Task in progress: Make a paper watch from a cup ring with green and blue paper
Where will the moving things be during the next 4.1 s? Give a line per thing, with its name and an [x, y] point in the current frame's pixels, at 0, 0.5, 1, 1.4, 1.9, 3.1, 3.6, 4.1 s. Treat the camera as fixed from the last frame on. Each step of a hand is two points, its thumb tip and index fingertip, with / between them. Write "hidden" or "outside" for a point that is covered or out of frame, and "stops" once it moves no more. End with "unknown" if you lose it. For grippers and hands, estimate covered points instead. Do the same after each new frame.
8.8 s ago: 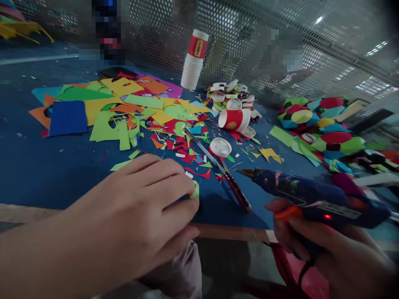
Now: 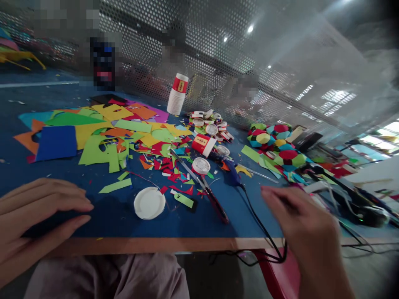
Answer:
green paper strap with black square: [186, 201] [186, 201] [184, 200] [199, 199] [179, 209] [182, 206] [182, 206] hidden
right hand: [253, 188]/[253, 189] [212, 220]/[215, 211] [189, 206]/[194, 208] [208, 198]/[202, 211] [187, 238]/[183, 223] unknown

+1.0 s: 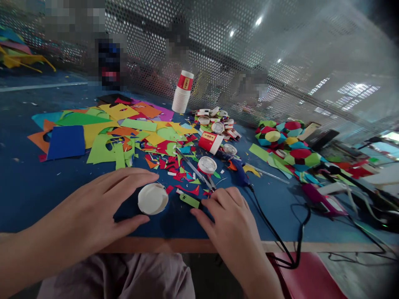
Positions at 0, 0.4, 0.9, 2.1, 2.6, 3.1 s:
green paper strap with black square: [191, 201] [207, 200] [185, 210] [189, 207] [189, 207] hidden
left hand: [146, 206]/[154, 179] [146, 206]/[154, 180] [139, 200]/[151, 182] [115, 177]/[110, 180] unknown
right hand: [195, 207]/[202, 209] [216, 200]/[211, 214] [194, 240]/[190, 224] unknown

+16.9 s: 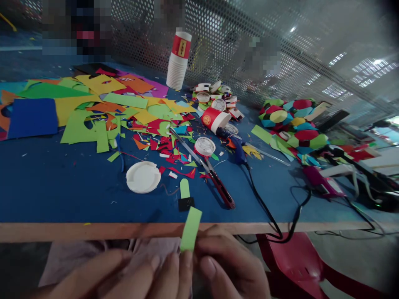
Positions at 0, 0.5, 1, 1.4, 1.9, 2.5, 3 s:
pointed green paper strip: [186, 210] [202, 217] [191, 219] stops

